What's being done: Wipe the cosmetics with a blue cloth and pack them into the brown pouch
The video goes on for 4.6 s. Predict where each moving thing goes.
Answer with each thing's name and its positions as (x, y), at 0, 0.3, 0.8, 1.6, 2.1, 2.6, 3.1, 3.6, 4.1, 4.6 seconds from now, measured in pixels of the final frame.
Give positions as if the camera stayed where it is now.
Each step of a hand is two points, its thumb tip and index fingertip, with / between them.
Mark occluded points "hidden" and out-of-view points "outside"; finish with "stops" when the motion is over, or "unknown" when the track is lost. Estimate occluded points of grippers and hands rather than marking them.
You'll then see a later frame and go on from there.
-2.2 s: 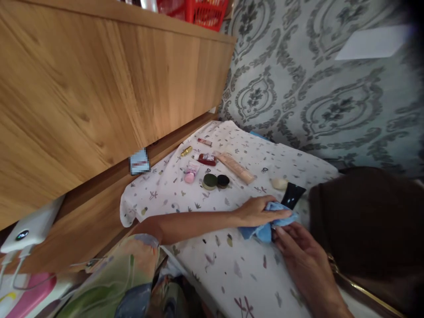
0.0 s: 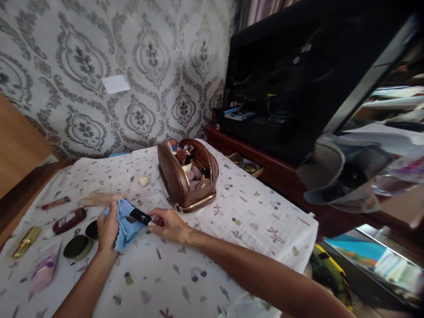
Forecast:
blue cloth: (125, 225) (131, 224) (125, 225) (126, 223) (124, 224) (125, 224) (125, 225) (124, 229) (137, 235) (136, 235)
black cosmetic tube: (140, 216) (140, 209) (142, 212) (143, 210) (145, 210) (144, 207) (144, 208) (137, 203) (138, 200) (132, 204)
left hand: (118, 200)/(120, 208) (134, 201)/(131, 195) (119, 198)/(123, 202) (119, 198)/(122, 202) (118, 199)/(122, 201) (120, 198)/(124, 203) (120, 199)/(124, 203) (126, 203)/(127, 203) (144, 214)/(143, 216) (144, 212)/(139, 214)
right hand: (147, 230)/(144, 221) (142, 221)/(148, 228) (142, 219)/(146, 217) (145, 222)/(148, 210) (151, 225)/(149, 204) (150, 215)/(156, 218) (150, 214)/(157, 220) (148, 215)/(155, 226) (142, 218)/(151, 231) (143, 222)/(147, 221)

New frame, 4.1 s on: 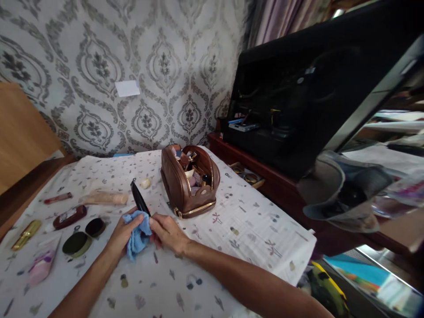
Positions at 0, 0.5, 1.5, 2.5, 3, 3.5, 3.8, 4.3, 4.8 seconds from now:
black cosmetic tube: (140, 201) (133, 204) (188, 167) (204, 169) (194, 167) (194, 173) (198, 183) stops
left hand: (146, 215)/(144, 217) (146, 213)/(141, 215) (151, 214)/(147, 209) (154, 211)/(148, 209) (152, 211)/(147, 209) (150, 212)/(147, 210) (149, 212)/(146, 212) (151, 211)/(147, 213) (151, 214)/(154, 217)
right hand: (145, 219)/(151, 233) (144, 222)/(148, 222) (207, 185)/(200, 184) (219, 176)/(220, 183) (203, 170)/(206, 174) (200, 178)/(202, 181) (206, 191)/(206, 198) (217, 210)/(205, 198) (210, 204)/(199, 193)

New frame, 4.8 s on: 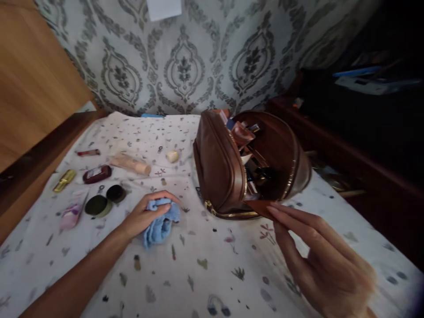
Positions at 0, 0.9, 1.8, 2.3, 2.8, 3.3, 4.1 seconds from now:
blue cloth: (160, 223) (122, 202) (89, 162) (92, 163) (88, 174) (131, 232) (141, 231)
slim pink lip gloss tube: (88, 153) (88, 153) hidden hidden (96, 151) (153, 203) (162, 214)
brown leather pouch: (248, 165) (238, 169) stops
left hand: (173, 204)/(176, 205) (130, 181)/(139, 177) (77, 159)/(87, 142) (84, 163)/(92, 153) (89, 154)/(96, 142) (140, 200)/(146, 193) (139, 216)/(150, 200)
right hand: (274, 224)/(264, 206) (154, 230)/(146, 234) (146, 229)/(147, 231) (151, 229)/(148, 231) (153, 225)/(151, 218) (155, 224)/(157, 204) (164, 223)/(159, 218)

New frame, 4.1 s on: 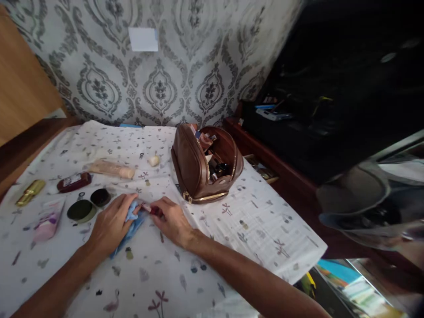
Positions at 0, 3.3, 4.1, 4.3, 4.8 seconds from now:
blue cloth: (132, 224) (140, 216) (140, 220) (144, 230) (128, 217)
brown leather pouch: (206, 163) (217, 158) (206, 164) stops
left hand: (129, 211)/(139, 197) (140, 204)/(145, 198) (140, 213)/(149, 208) (149, 226)/(158, 216) (124, 207)/(133, 202)
right hand: (152, 215)/(148, 211) (228, 202)/(217, 189) (152, 213)/(152, 209) (159, 212)/(153, 208) (158, 211)/(153, 208)

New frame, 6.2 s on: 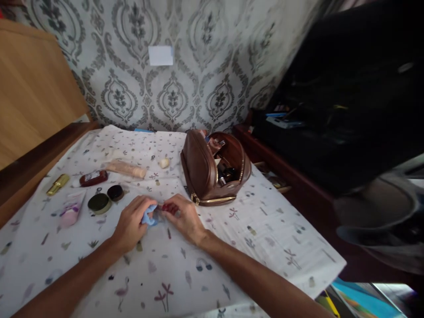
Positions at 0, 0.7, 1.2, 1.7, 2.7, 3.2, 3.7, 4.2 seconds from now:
blue cloth: (150, 215) (150, 214) (154, 213) (151, 214) (151, 218) (150, 214) (149, 217) (141, 220)
slim pink lip gloss tube: (166, 208) (167, 203) (167, 205) (162, 204) (165, 205) (163, 204) (163, 205) (158, 203)
left hand: (148, 209)/(158, 209) (145, 211)/(157, 207) (151, 214)/(162, 210) (144, 216)/(158, 209) (146, 214)/(160, 209) (147, 213)/(159, 207) (152, 211)/(159, 207) (152, 205)/(151, 198)
right hand: (163, 212)/(162, 208) (165, 207)/(162, 199) (163, 210)/(162, 202) (160, 210)/(162, 202) (163, 208)/(164, 199) (162, 210)/(162, 200) (162, 209)/(163, 204) (165, 204)/(168, 200)

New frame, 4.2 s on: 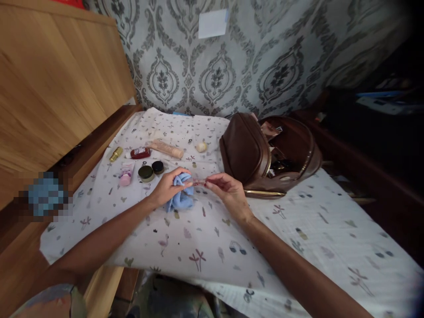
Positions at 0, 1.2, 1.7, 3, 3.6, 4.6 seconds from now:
blue cloth: (180, 194) (195, 196) (187, 198) (183, 198) (186, 206) (187, 205)
slim pink lip gloss tube: (198, 183) (200, 186) (199, 191) (201, 186) (202, 193) (285, 136)
left hand: (192, 183)/(190, 177) (199, 189)/(198, 165) (191, 176)/(192, 173) (194, 180)/(191, 173) (197, 182)/(196, 180) (197, 187)/(200, 190)
right hand: (206, 184)/(208, 181) (199, 195)/(197, 179) (203, 198)/(197, 186) (200, 193)/(201, 191) (203, 205)/(202, 202) (286, 145)/(289, 142)

